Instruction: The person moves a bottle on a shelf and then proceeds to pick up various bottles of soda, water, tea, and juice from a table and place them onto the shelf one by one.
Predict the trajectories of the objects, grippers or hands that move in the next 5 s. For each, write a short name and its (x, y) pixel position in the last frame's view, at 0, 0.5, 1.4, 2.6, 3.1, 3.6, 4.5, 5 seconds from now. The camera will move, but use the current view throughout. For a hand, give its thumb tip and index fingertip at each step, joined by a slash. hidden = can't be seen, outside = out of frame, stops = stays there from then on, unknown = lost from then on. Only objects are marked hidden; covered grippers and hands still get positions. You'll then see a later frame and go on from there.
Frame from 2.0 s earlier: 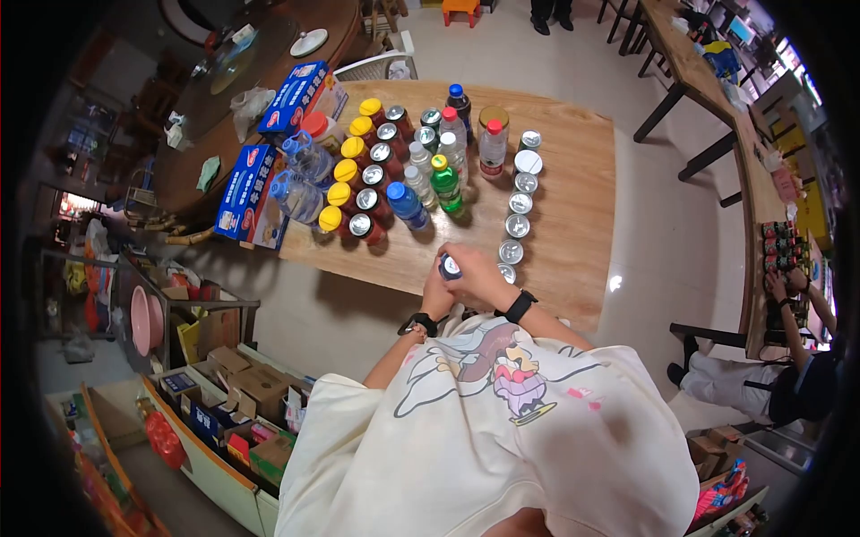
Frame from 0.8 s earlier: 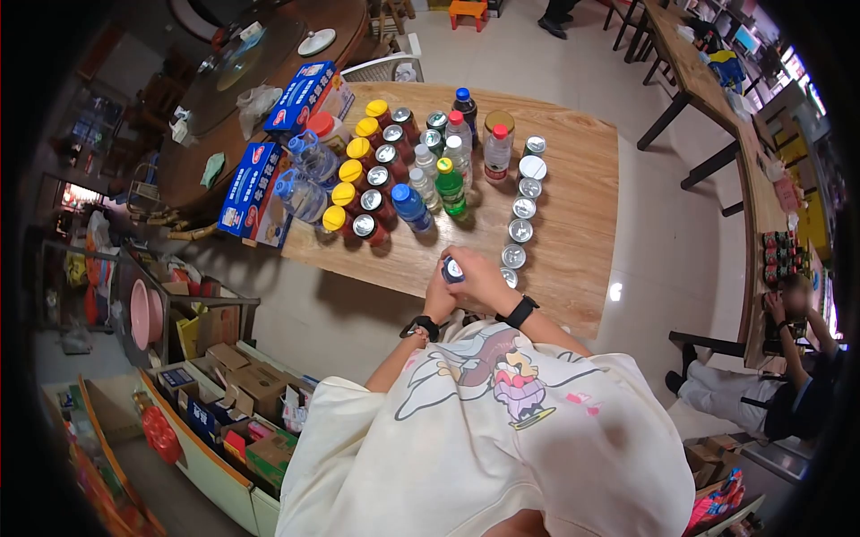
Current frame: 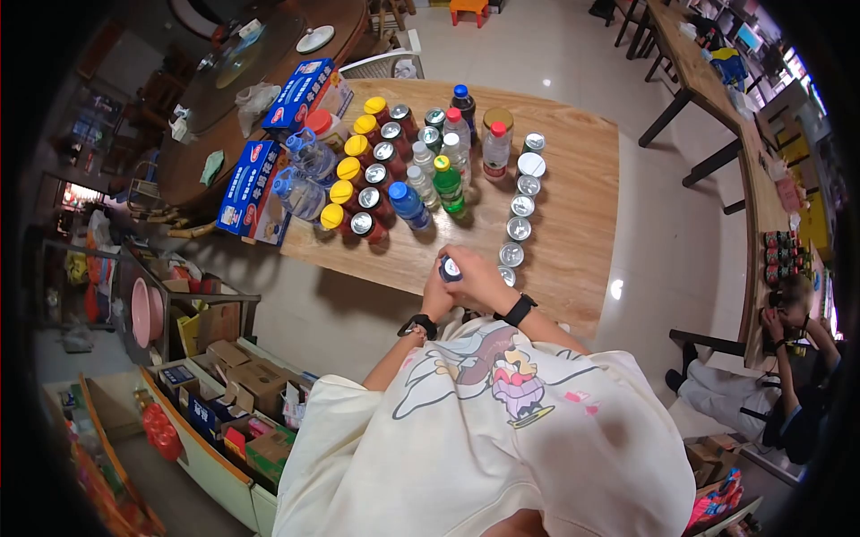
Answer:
bluish water bottle with white cap: (450, 270) (454, 268) (451, 269) (427, 304) (368, 411) (356, 472) outside outside
left hand: (463, 283)/(450, 256) (467, 285)/(453, 256) (468, 284)/(455, 258) (441, 304)/(431, 289) (390, 407)/(372, 395) (363, 474)/(349, 475) outside outside
right hand: (448, 284)/(445, 257) (451, 285)/(447, 257) (450, 284)/(446, 256) (422, 313)/(412, 287) (376, 428)/(352, 403) (384, 455)/(371, 456) (447, 519)/(437, 526) outside

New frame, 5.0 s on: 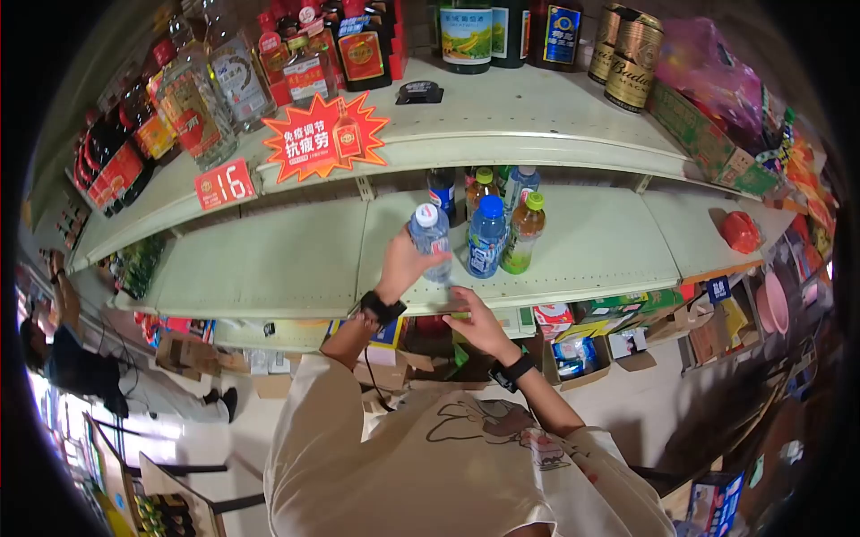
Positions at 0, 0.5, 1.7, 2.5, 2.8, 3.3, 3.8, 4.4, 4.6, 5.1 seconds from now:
bluish water bottle with white cap: (431, 243) (446, 209) (457, 205) stops
green soda bottle with yellow cap: outside outside outside outside outside outside outside (598, 454) (590, 428) (453, 308)
left hand: (450, 256)/(429, 228) (458, 213)/(439, 196) (522, 363)/(526, 326) (567, 511)/(579, 502) outside outside outside (600, 465)/(614, 445) (556, 441)/(582, 403) (463, 340)/(454, 305)
right hand: (447, 318)/(455, 289) (454, 315)/(461, 294) (489, 384)/(491, 374) (575, 488)/(596, 478) outside outside outside (574, 463)/(605, 447) (572, 431)/(605, 414) (456, 347)/(494, 293)

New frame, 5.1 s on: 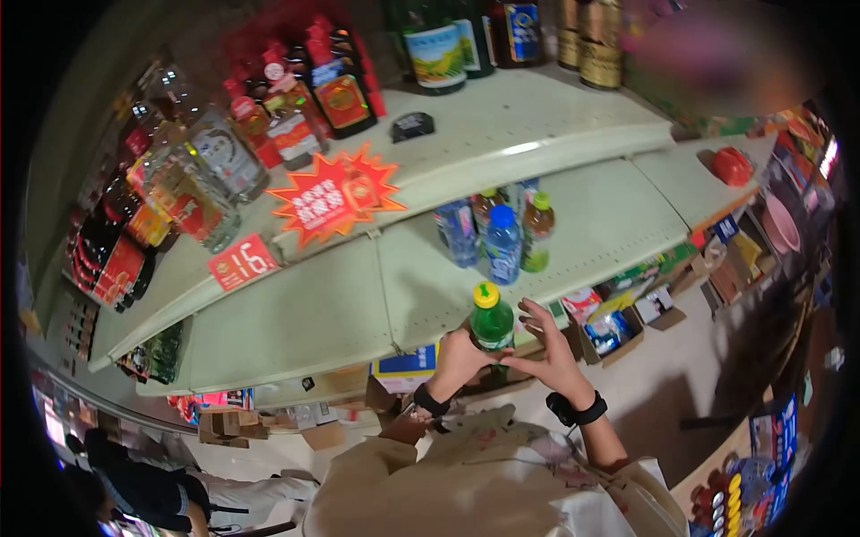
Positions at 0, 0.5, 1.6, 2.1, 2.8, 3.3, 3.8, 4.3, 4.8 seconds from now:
green soda bottle with yellow cap: (492, 324) (464, 250) stops
clear water bottle with white cap: outside outside outside outside outside outside outside (683, 530) (675, 408)
left hand: (509, 350)/(491, 319) (489, 270)/(467, 252) (675, 438)/(693, 398) (697, 470)/(720, 450) (736, 465)/(718, 480) (700, 536)/(695, 536) outside (676, 536)/(690, 525) (677, 417)/(675, 397)
right hand: (506, 359)/(528, 299) (509, 343)/(516, 317) (674, 410)/(666, 397) (729, 466)/(724, 451) (716, 460)/(720, 476) (685, 530)/outside outside (669, 534)/outside (656, 421)/(679, 416)

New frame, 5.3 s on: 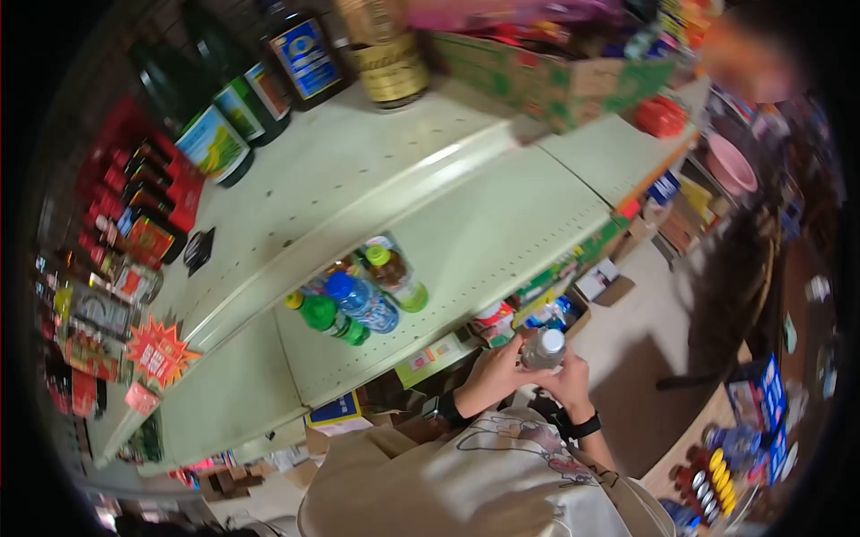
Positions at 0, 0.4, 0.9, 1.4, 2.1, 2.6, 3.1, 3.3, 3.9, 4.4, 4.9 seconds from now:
clear water bottle with white cap: (542, 352) (484, 242) (425, 224) stops
clear water bottle with red cap: outside outside outside outside outside outside outside outside outside (628, 530) (612, 468)
left hand: (546, 373)/(529, 332) (511, 283)/(468, 257) (451, 226)/(414, 227) (486, 255)/(458, 244) (522, 321)/(527, 318) (607, 409)/(610, 409) (646, 494)/(645, 493) (647, 520)/(645, 520) outside outside/(646, 533) (610, 484)/(625, 466)
right hand: (527, 371)/(555, 339) (482, 257)/(478, 224) (416, 227)/(409, 211) (423, 232)/(414, 211) (520, 308)/(510, 306) (607, 411)/(604, 403) (642, 492)/(641, 486) (645, 520)/(648, 516) outside (652, 535)/outside (617, 492)/(642, 479)

